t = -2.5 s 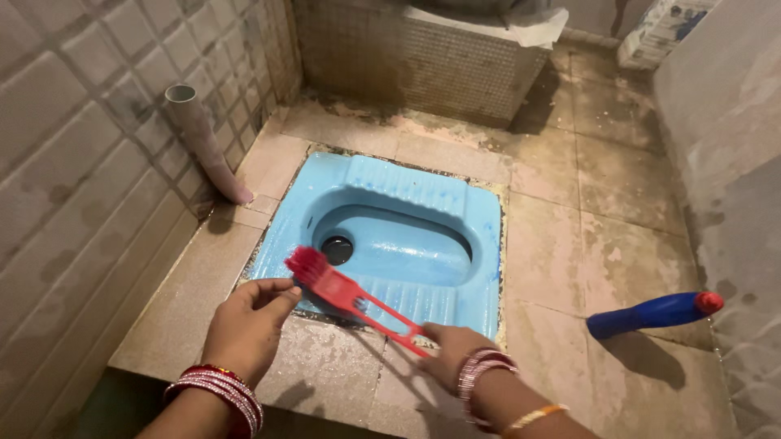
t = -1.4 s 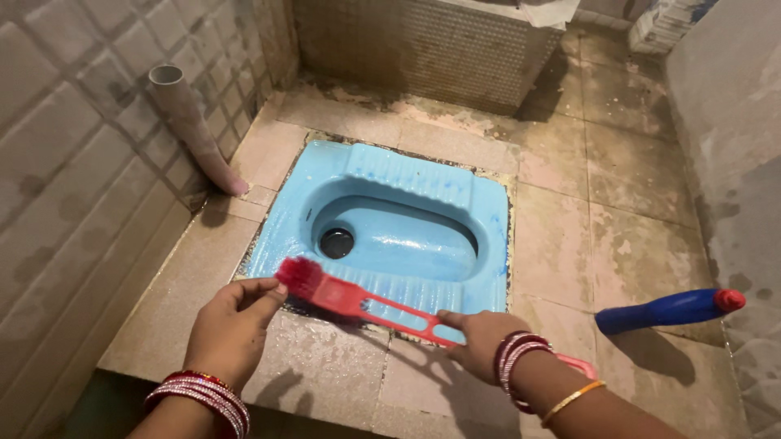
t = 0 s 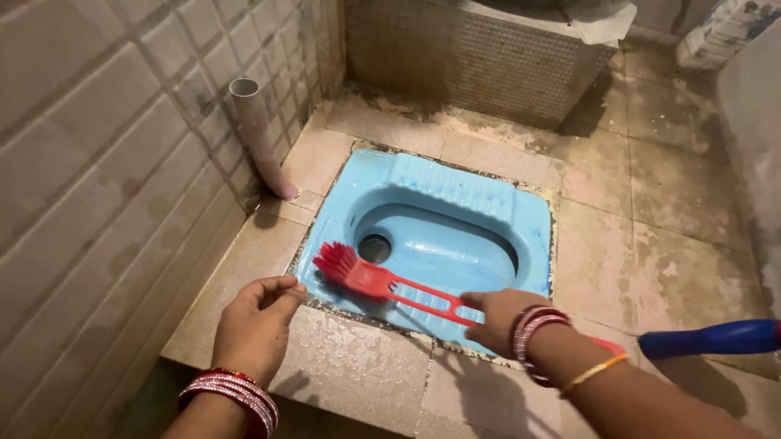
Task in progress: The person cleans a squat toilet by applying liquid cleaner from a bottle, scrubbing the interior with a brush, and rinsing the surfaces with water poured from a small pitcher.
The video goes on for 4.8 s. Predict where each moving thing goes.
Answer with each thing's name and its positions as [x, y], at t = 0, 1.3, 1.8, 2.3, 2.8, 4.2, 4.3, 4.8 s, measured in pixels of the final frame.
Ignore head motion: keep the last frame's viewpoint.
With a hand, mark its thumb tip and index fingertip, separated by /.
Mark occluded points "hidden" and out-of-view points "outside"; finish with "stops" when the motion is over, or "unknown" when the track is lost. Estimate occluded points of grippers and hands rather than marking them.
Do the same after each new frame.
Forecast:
red toilet brush: [417, 295] [400, 283] [390, 308] [402, 314] [409, 321] [455, 350] [484, 349] [528, 361]
left hand: [300, 290]/[295, 289] [292, 275]/[290, 273] [299, 275]/[297, 273] [307, 274]/[305, 272] [357, 280]/[353, 279] [476, 302]/[463, 300] [483, 299]/[469, 296] [518, 288]/[503, 286]
right hand: [470, 336]/[466, 297] [449, 317]/[441, 281] [444, 344]/[434, 304] [458, 359]/[452, 319] [456, 365]/[456, 325] [508, 408]/[501, 367] [543, 415]/[534, 372] [596, 423]/[575, 379]

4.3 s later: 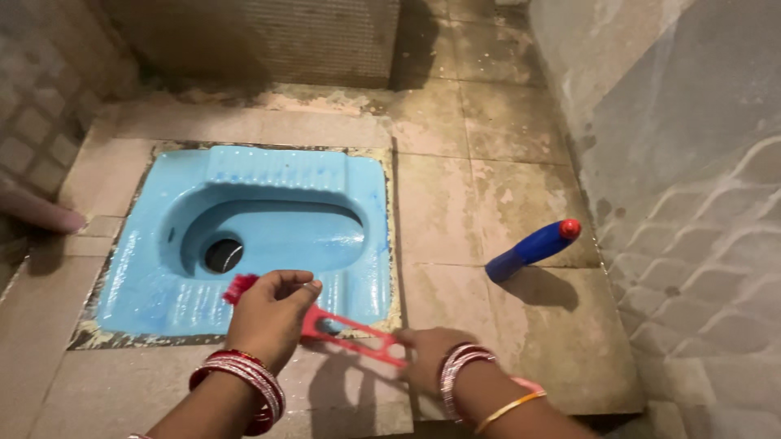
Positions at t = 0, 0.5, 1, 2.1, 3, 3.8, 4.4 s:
red toilet brush: [339, 330] [385, 328] [419, 246] [300, 188] [220, 220] [235, 253] [210, 234]
left hand: [315, 283]/[308, 282] [355, 260]/[346, 260] [360, 225]/[349, 231] [239, 157]/[236, 164] [147, 181]/[149, 187] [148, 196]/[153, 201] [126, 195]/[130, 201]
right hand: [401, 378]/[396, 335] [449, 369]/[435, 329] [466, 287]/[467, 258] [327, 237]/[345, 213] [260, 256]/[272, 229] [274, 279]/[289, 262] [227, 252]/[226, 288]

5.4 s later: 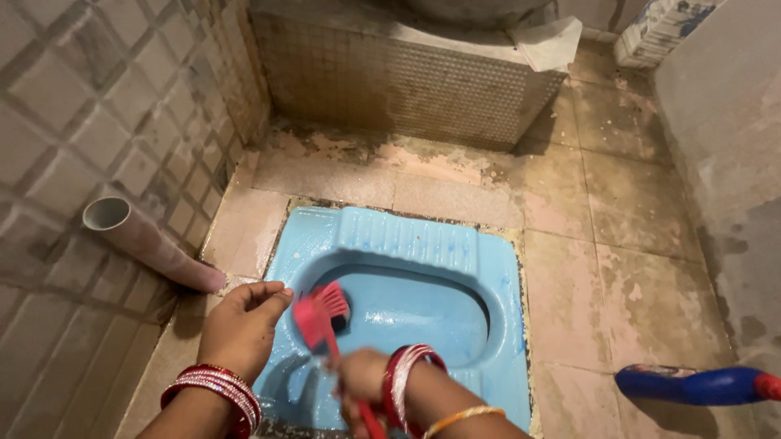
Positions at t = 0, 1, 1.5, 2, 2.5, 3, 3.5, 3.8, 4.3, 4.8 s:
red toilet brush: [333, 356] [441, 358] [461, 333] [413, 341] [437, 334] [472, 357] [514, 329] [510, 359] [528, 336] [463, 351]
left hand: [286, 294]/[281, 295] [344, 305]/[336, 302] [352, 305]/[344, 307] [358, 308]/[352, 308] [365, 305]/[357, 304] [387, 304]/[377, 304] [408, 311]/[397, 311] [419, 312]/[405, 314] [431, 325]/[418, 323] [382, 321]/[369, 320]
right hand: [325, 384]/[349, 407] [476, 396]/[478, 361] [515, 366]/[502, 331] [460, 357]/[433, 323] [488, 350]/[467, 319] [522, 384]/[494, 346] [552, 368]/[527, 333] [566, 389]/[536, 348] [585, 367]/[541, 327] [522, 383]/[480, 345]

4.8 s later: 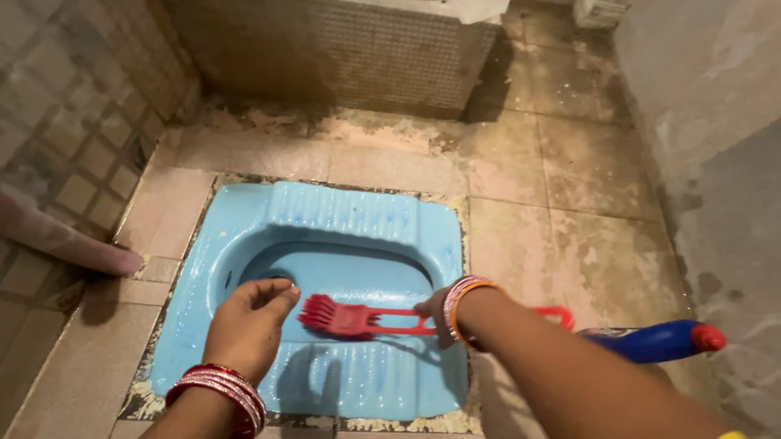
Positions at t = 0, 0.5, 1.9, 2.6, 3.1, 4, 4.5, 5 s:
red toilet brush: [400, 321] [395, 321] [376, 313] [341, 268] [329, 306] [333, 300] [384, 248] [428, 319]
left hand: [293, 290]/[286, 291] [292, 280]/[288, 281] [292, 268]/[290, 269] [263, 283]/[259, 285] [269, 277]/[268, 277] [244, 284]/[244, 285] [271, 275]/[269, 277] [327, 284]/[322, 283]
right hand: [457, 349]/[422, 314] [451, 351]/[422, 314] [402, 336]/[404, 304] [369, 282]/[355, 257] [361, 302]/[347, 291] [349, 316]/[345, 294] [421, 251]/[392, 235] [464, 347]/[456, 332]

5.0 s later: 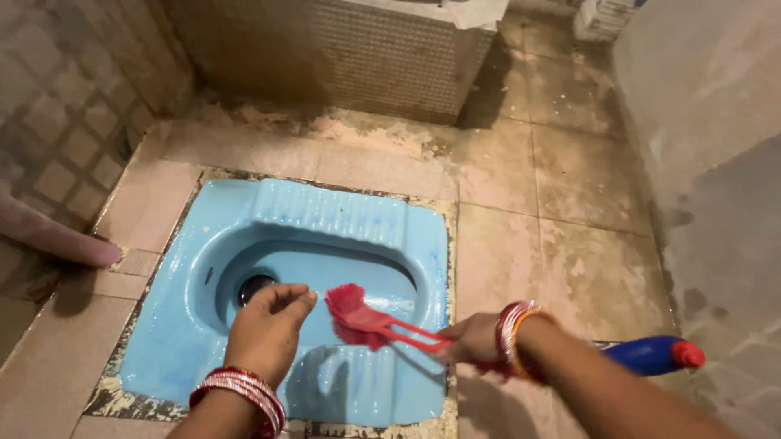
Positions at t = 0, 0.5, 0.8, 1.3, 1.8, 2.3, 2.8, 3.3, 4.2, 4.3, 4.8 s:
red toilet brush: [412, 334] [420, 328] [439, 330] [428, 399] outside outside outside outside outside outside outside
left hand: [309, 297]/[304, 295] [403, 341]/[379, 337] [468, 351]/[473, 372] [484, 418]/[482, 430] outside outside outside outside outside outside outside
right hand: [449, 364]/[441, 349] [442, 391]/[450, 358] [487, 417]/[493, 382] outside outside outside outside outside outside outside outside

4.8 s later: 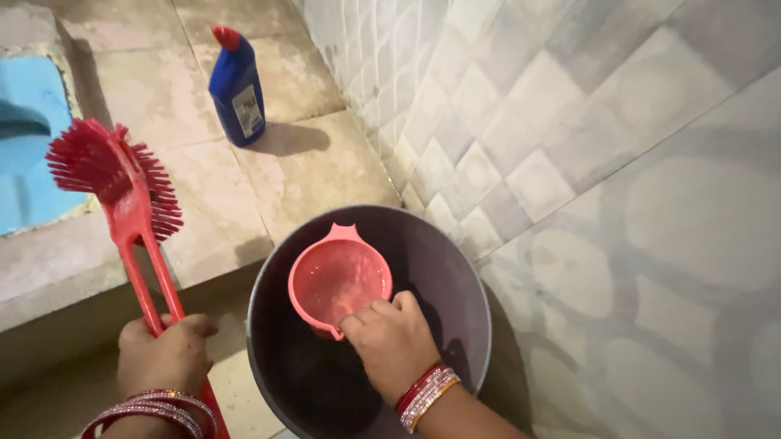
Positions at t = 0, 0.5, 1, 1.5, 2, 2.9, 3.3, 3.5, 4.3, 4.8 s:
red toilet brush: [146, 271] [98, 254] [31, 273] outside [27, 310] outside outside outside outside [32, 281]
small pink plastic pitcher: [339, 285] [228, 198] outside outside outside outside outside outside outside [157, 183]
left hand: [210, 322]/[182, 329] [124, 320]/[98, 318] [25, 334]/outside outside [28, 371]/outside outside outside outside outside [55, 354]/[12, 349]
right hand: [358, 333]/[349, 333] [266, 268]/[245, 262] [61, 246]/[14, 245] [5, 255]/[4, 261] outside outside outside outside outside [152, 171]/[172, 166]

